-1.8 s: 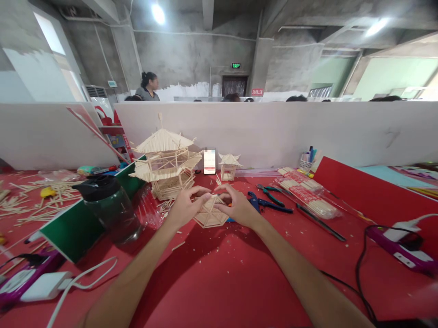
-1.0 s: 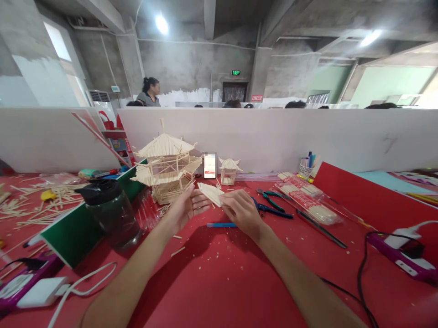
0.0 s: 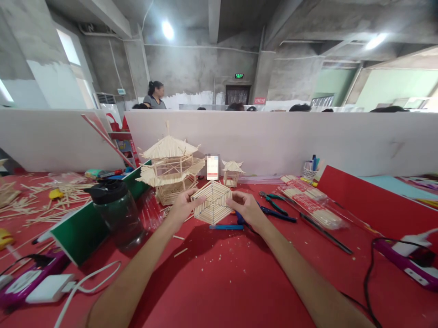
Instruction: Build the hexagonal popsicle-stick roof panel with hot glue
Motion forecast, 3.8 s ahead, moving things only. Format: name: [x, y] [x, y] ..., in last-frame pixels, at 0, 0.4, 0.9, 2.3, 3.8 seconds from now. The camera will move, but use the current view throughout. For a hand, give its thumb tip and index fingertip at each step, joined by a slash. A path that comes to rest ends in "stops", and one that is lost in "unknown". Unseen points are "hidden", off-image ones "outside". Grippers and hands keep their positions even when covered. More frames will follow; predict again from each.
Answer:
hexagonal stick roof panel: [213, 202] [213, 212] [227, 200] [215, 232] [214, 217]
left hand: [207, 198]/[207, 194] [185, 181]/[184, 182] [196, 195]/[190, 198] [213, 210]/[214, 197] [208, 204]/[208, 199]
right hand: [225, 201]/[223, 200] [225, 205]/[223, 205] [238, 194]/[236, 193] [221, 213]/[220, 215] [220, 213]/[216, 207]

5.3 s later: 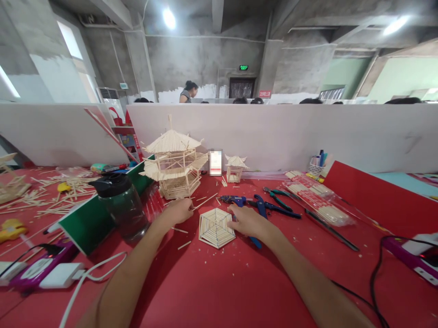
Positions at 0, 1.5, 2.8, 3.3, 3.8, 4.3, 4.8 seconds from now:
dark blue cutting pliers: [272, 208] [272, 208] [264, 212] [264, 213] [264, 212] [268, 210] [265, 182]
long wooden stick: hidden [204, 210] [173, 238] [183, 251] [189, 254] [189, 243] [214, 187]
right hand: [229, 223]/[228, 214] [203, 233]/[211, 225] [255, 207]/[261, 195] [256, 208]/[258, 198] [256, 212]/[258, 199] [264, 210]/[266, 201] [267, 173]/[254, 174]

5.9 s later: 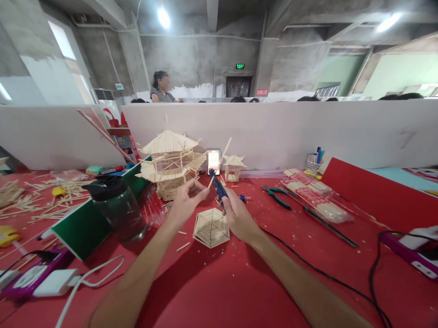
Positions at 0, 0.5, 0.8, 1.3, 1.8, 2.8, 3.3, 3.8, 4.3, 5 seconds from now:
hexagonal stick roof panel: [211, 228] [211, 228] [211, 228] [211, 228] [211, 228] [211, 228] [212, 232] [212, 244] [221, 242] [215, 216]
dark blue cutting pliers: [220, 190] [210, 204] [210, 204] [210, 204] [213, 201] [276, 226] [277, 216] stops
long wooden stick: [220, 159] [206, 185] [205, 187] [206, 188] [201, 173] hidden hidden hidden hidden hidden
short wooden stick: hidden hidden hidden hidden hidden [188, 207] [193, 221] [198, 216] [211, 200] [215, 195]
left hand: [210, 189]/[204, 192] [209, 211]/[213, 185] [206, 213]/[214, 193] [207, 214]/[214, 190] [206, 209]/[212, 188] [189, 209]/[188, 205] [203, 215]/[194, 219] [209, 208]/[200, 213] [207, 202]/[208, 202] [213, 196]/[214, 196]
right hand: [222, 196]/[214, 187] [218, 208]/[214, 210] [214, 208]/[219, 215] [215, 207]/[220, 215] [217, 204]/[222, 209] [246, 205]/[247, 198] [212, 228]/[213, 211] [207, 234]/[215, 222] [216, 216]/[220, 218] [221, 198]/[220, 195]

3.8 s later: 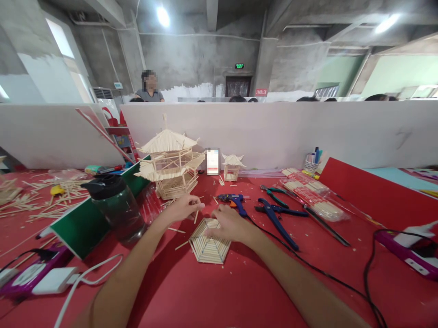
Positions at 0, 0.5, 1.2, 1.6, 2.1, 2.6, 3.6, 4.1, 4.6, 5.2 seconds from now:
hexagonal stick roof panel: [209, 241] [219, 239] [213, 212] [215, 211] stops
short wooden stick: [196, 215] [210, 199] [214, 194] stops
left hand: [208, 207]/[199, 212] [206, 201]/[206, 201] [212, 195]/[212, 195] [211, 197]/[211, 198] [210, 197]/[215, 198] [211, 196]/[215, 198] [209, 196]/[211, 196] stops
right hand: [205, 233]/[214, 221] [214, 215]/[218, 217] [219, 197]/[218, 194] [220, 195]/[219, 194] [222, 196]/[220, 194] [221, 196]/[219, 195] [223, 194]/[222, 193] stops

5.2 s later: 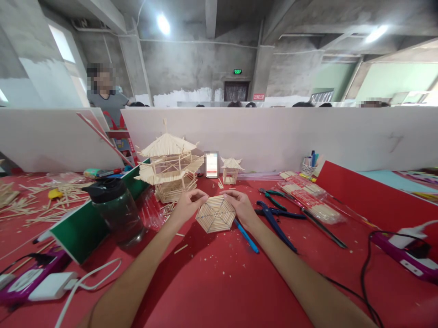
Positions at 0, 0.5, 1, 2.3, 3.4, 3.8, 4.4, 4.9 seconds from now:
hexagonal stick roof panel: [216, 214] [216, 214] [208, 237] [207, 237] [208, 241] [209, 217] [211, 218] [213, 218]
short wooden stick: [216, 197] [215, 196] [210, 195] [208, 202] [205, 209] [211, 198] stops
left hand: [209, 197]/[207, 200] [208, 197]/[208, 200] [203, 193]/[202, 196] [206, 205]/[209, 206] [214, 209]/[210, 215] [209, 198]/[210, 200] [212, 198]/[211, 200] [215, 199]/[212, 202]
right hand: [223, 195]/[221, 194] [222, 195]/[220, 195] [214, 214]/[213, 213] [212, 228]/[223, 219] [209, 232]/[217, 222] [214, 207]/[212, 203] [215, 205]/[213, 202] [216, 201]/[215, 202]

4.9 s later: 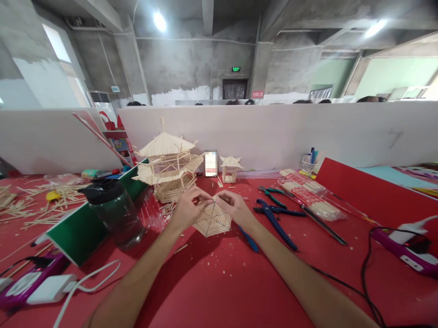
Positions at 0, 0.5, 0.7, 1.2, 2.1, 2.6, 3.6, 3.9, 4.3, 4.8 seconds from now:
hexagonal stick roof panel: [212, 218] [212, 217] [213, 217] [209, 220] [205, 244] stops
dark blue cutting pliers: [272, 215] [272, 215] [272, 215] [272, 215] [272, 215] [280, 209] [224, 210] [222, 208] [219, 206] [217, 202]
short wooden stick: [210, 199] [209, 198] [212, 198] [211, 200] [210, 206] [206, 196] [205, 186] [205, 187] [206, 191] [204, 193]
left hand: [214, 198]/[211, 201] [201, 191]/[204, 195] [205, 200]/[205, 201] [204, 200]/[204, 202] [209, 201]/[209, 197] [209, 193]/[206, 199] [211, 193]/[206, 179] [211, 193]/[206, 179] [211, 196]/[205, 183] [210, 196]/[203, 181]
right hand: [215, 200]/[214, 201] [217, 197]/[215, 196] [218, 197]/[216, 196] [216, 200]/[217, 199] [212, 211]/[214, 223] [231, 208]/[235, 200] [219, 196]/[215, 201] [217, 200]/[212, 205] stops

